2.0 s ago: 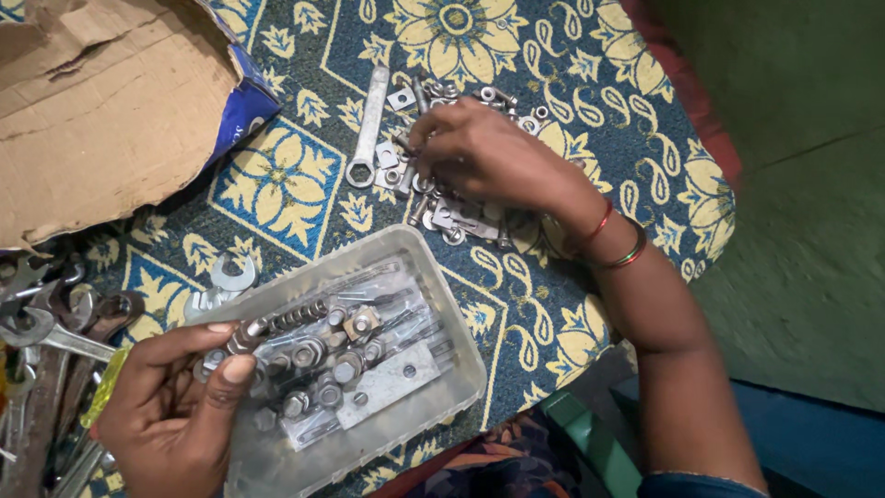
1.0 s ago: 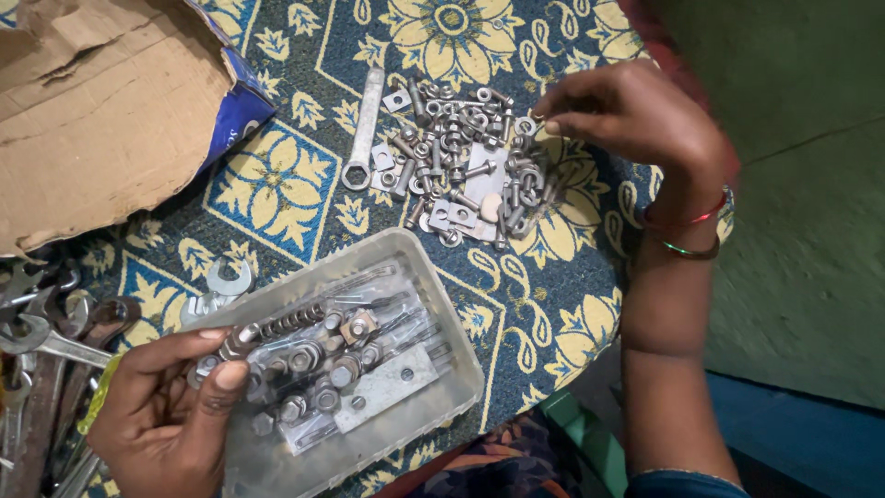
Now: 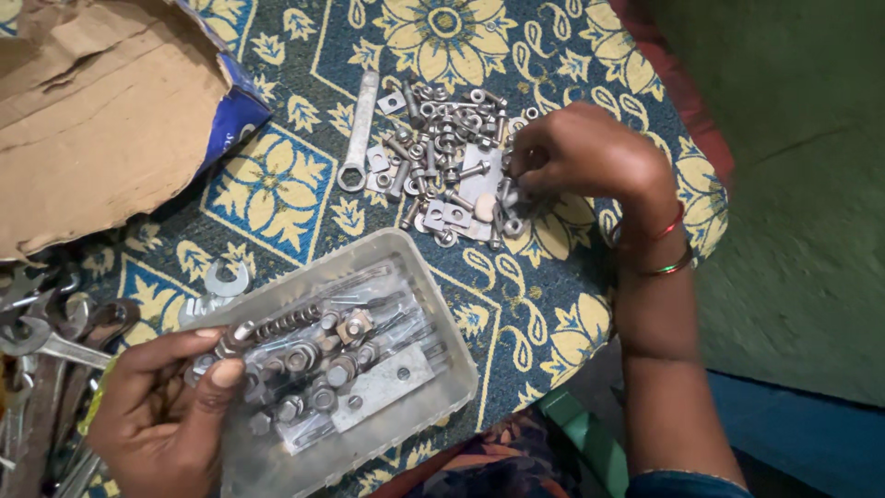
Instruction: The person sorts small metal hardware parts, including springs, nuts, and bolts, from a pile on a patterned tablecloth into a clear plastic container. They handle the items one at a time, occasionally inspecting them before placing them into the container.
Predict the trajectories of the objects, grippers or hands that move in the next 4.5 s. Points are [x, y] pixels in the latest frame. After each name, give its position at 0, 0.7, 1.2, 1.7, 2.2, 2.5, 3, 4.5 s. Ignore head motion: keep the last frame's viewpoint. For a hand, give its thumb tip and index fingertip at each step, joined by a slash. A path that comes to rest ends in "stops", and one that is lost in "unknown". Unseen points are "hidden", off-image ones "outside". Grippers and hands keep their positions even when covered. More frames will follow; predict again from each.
steel hex bolt with fittings: [224, 349] [238, 331] [240, 344] stops
small metal washer: [509, 183] [336, 271] [288, 321] hidden hidden hidden hidden hidden
left hand: [226, 363]/[204, 347] [249, 344]/[232, 318] [266, 351]/[254, 326] [251, 366]/[235, 336] [244, 367]/[222, 338] stops
right hand: [524, 184]/[521, 171] [356, 267]/[338, 256] [302, 313]/[284, 303] [435, 144]/[409, 133] [418, 201]/[393, 182] [460, 170]/[435, 163] [429, 200]/[439, 189] [433, 172]/[433, 174]

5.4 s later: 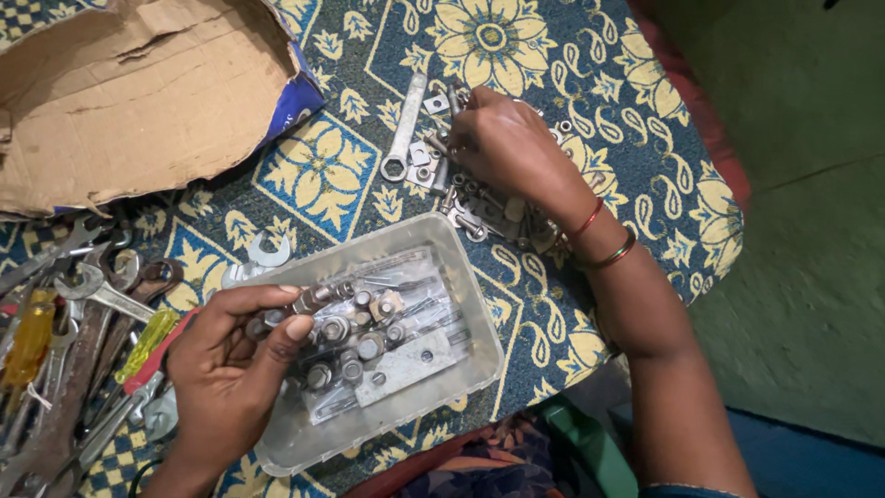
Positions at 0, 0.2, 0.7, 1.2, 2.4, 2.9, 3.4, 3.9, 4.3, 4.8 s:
steel hex bolt with fittings: [293, 307] [292, 309] [303, 307] [307, 317] [314, 326] [312, 322] [313, 329] stops
small steel hex nut: hidden [455, 140] [374, 240] [371, 278] [368, 307] [353, 307] [372, 306] [351, 313] stops
left hand: [296, 327]/[283, 294] [300, 326]/[286, 297] [315, 325]/[304, 298] [320, 329]/[310, 303] [329, 344]/[320, 321] [323, 337]/[316, 310] [327, 346]/[321, 321] stops
right hand: [459, 159]/[460, 144] [461, 146]/[470, 128] [387, 242]/[377, 231] [391, 278]/[365, 259] [383, 323]/[372, 294] [373, 324]/[353, 292] [377, 326]/[385, 297] [371, 331]/[356, 309] [373, 337]/[358, 299] [372, 351]/[360, 312]

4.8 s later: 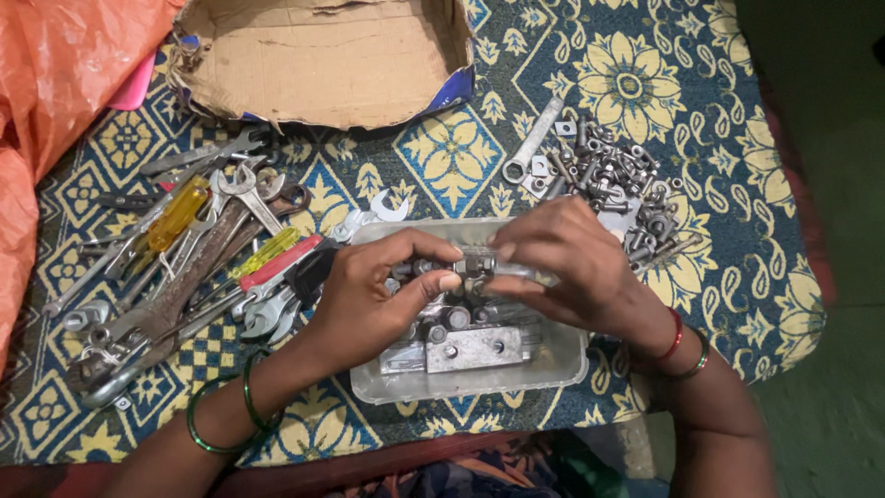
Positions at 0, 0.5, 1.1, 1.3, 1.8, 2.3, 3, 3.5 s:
right hand: [492, 299]/[500, 260] [487, 294]/[488, 265] [498, 287]/[493, 256] [490, 282]/[492, 259] [485, 289]/[490, 260] [488, 305]/[496, 243] [489, 305]/[503, 254] [492, 280]/[488, 260]

